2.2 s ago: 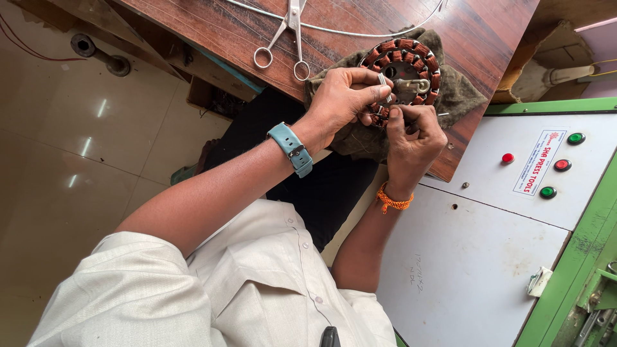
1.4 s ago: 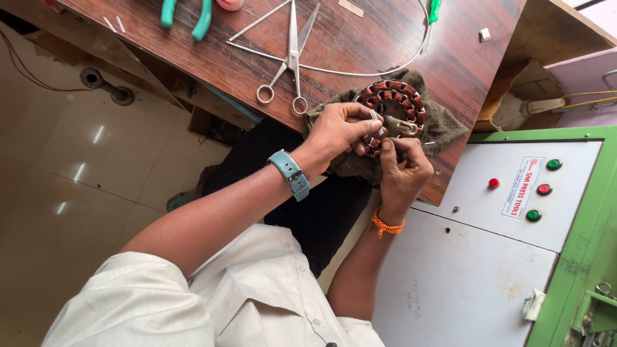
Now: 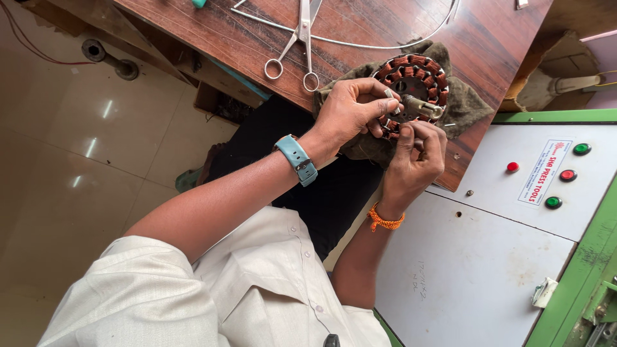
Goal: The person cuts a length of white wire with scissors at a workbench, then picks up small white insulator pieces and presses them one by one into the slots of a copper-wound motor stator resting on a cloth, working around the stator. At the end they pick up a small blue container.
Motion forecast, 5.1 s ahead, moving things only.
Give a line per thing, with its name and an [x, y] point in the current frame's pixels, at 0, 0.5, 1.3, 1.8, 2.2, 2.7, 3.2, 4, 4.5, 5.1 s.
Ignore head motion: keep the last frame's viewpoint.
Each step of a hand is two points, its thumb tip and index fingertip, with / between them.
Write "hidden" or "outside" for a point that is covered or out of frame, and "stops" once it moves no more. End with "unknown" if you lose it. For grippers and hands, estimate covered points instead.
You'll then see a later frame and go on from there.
small white insulator sleeves: [392, 98] [393, 99] [393, 104] [393, 103] [394, 103] [389, 109] [387, 108] [384, 107] stops
left hand: [394, 101]/[396, 101] [395, 105]/[398, 105] [396, 110]/[399, 108] [396, 110]/[400, 107] [396, 111]/[400, 106] [392, 114]/[396, 109] [391, 116]/[394, 108] [387, 118]/[378, 82] [388, 124]/[377, 64] [388, 121]/[389, 102]

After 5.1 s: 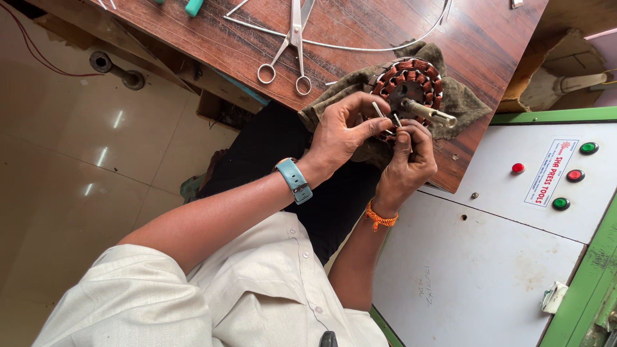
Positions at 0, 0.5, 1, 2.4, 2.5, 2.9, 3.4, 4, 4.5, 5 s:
small white insulator sleeves: [379, 112] [386, 119] [388, 117] hidden hidden hidden hidden hidden [383, 104] [351, 97]
left hand: [387, 124]/[387, 105] [392, 129]/[399, 120] [392, 127]/[396, 120] [400, 126]/[405, 119] [406, 126]/[410, 120] [433, 124]/[433, 118] [436, 127]/[440, 121] [416, 109]/[422, 102] [384, 109]/[387, 105] [361, 105]/[368, 103]
right hand: [401, 128]/[399, 129] [397, 130]/[396, 129] [395, 135]/[398, 129] [402, 130]/[402, 129] [407, 133]/[410, 129] [427, 124]/[438, 120] [415, 126]/[419, 122] [455, 157]/[443, 151] [378, 150]/[396, 139] [369, 146]/[381, 134]

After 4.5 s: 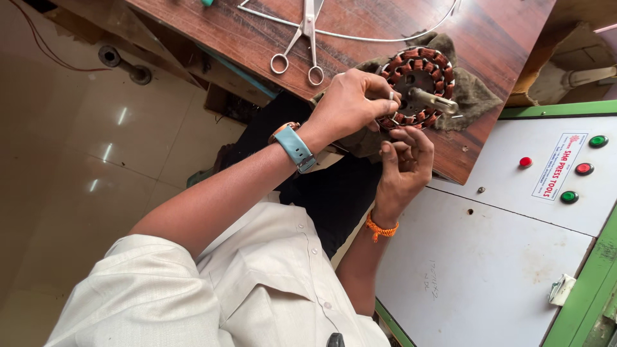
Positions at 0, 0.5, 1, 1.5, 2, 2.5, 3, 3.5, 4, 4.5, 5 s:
small white insulator sleeves: [391, 96] [359, 90] [356, 109] [358, 114] [342, 115] [349, 112] [351, 100] [353, 88] [362, 102] stops
left hand: [393, 102]/[396, 97] [369, 97]/[376, 96] [360, 124]/[366, 100] [357, 122]/[365, 116] [343, 124]/[348, 117] [349, 117]/[351, 113] [340, 86]/[344, 88] [355, 89]/[358, 87] [361, 95]/[364, 97] [360, 97]/[360, 101] [361, 100]/[360, 105]
right hand: [386, 143]/[405, 132] [377, 139]/[389, 127] [388, 132]/[389, 128] [381, 134]/[384, 134] [356, 124]/[357, 117] [356, 125]/[360, 117] [373, 122]/[377, 122] [379, 125]/[381, 132] [381, 131]/[384, 142] [381, 131]/[385, 142] [376, 129]/[381, 136]

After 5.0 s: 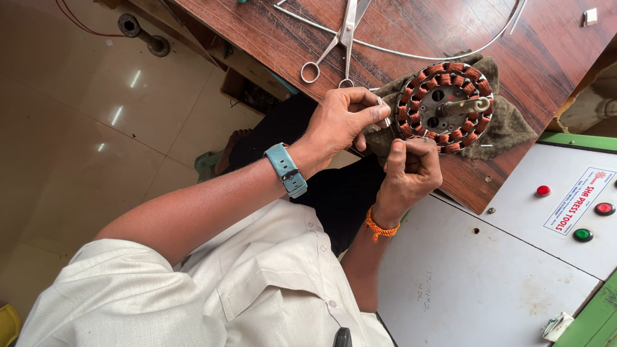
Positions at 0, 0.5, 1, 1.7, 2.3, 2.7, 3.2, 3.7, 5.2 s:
small white insulator sleeves: [384, 113] [386, 113] [388, 117] [387, 118] [388, 122] [394, 129] [400, 125] [417, 146] [452, 122]
left hand: [386, 109]/[384, 115] [387, 110]/[387, 114] [390, 119]/[388, 118] [390, 123]/[391, 119] [394, 129]/[393, 123] [398, 136]/[398, 130] [396, 132]/[402, 124] [411, 150]/[415, 142] [448, 130]/[457, 112]
right hand: [397, 141]/[401, 149] [398, 140]/[402, 147] [397, 134]/[400, 137] [396, 135]/[402, 131] [403, 136]/[407, 134] [402, 141]/[404, 138] [404, 145]/[404, 146] [414, 152]/[419, 147] [433, 129]/[438, 136]

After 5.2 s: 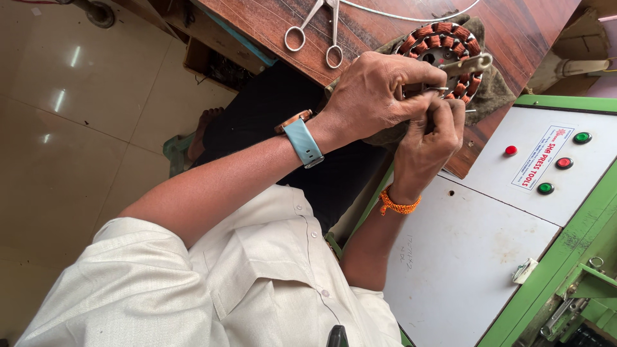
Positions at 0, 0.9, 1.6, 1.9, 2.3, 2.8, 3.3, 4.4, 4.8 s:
copper-wound motor stator: [439, 66] [434, 76] [434, 73] [435, 74] [434, 73] [432, 72] [435, 72] [431, 72] [431, 75]
small white insulator sleeves: [437, 89] [364, 57] [394, 124] [389, 115] [384, 106] [378, 94] [371, 81] [371, 75] [371, 75]
left hand: [433, 97]/[441, 78] [364, 64]/[367, 63] [391, 135]/[394, 125] [389, 126]/[392, 110] [375, 102]/[374, 98] [366, 85]/[370, 80] [372, 83]/[379, 80] [373, 75]/[373, 73] [375, 75]/[374, 74]
right hand: [417, 97]/[421, 104] [405, 130]/[413, 122] [406, 126]/[402, 124] [385, 117]/[389, 113] [375, 117]/[381, 107] [388, 116]/[386, 115] [394, 110]/[397, 113] [396, 107]/[394, 111] [394, 107]/[392, 110]

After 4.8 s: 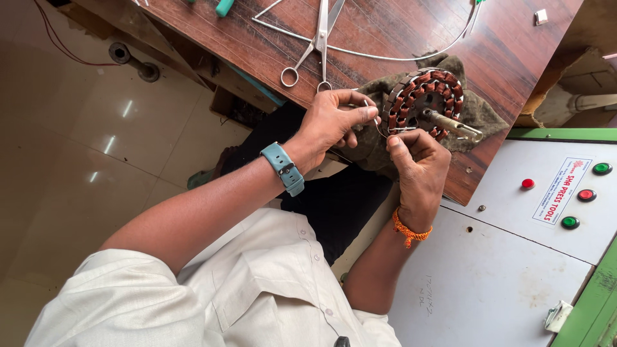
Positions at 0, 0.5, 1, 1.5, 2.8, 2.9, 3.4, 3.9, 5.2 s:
small white insulator sleeves: [370, 111] [374, 112] [375, 114] [378, 123] [377, 121] [375, 118] [376, 123] [378, 127] [412, 133]
left hand: [374, 110]/[374, 110] [377, 113]/[376, 113] [377, 111]/[378, 115] [380, 122]/[382, 120] [377, 121]/[380, 118] [376, 118]/[378, 116] [378, 122]/[379, 120] [380, 128]/[382, 123] [401, 139]/[402, 131]
right hand: [393, 139]/[392, 141] [399, 137]/[398, 141] [402, 137]/[399, 141] [394, 134]/[394, 138] [388, 134]/[399, 129] [389, 135]/[400, 130] [386, 135]/[397, 132] [387, 136]/[394, 134] [405, 149]/[411, 144]

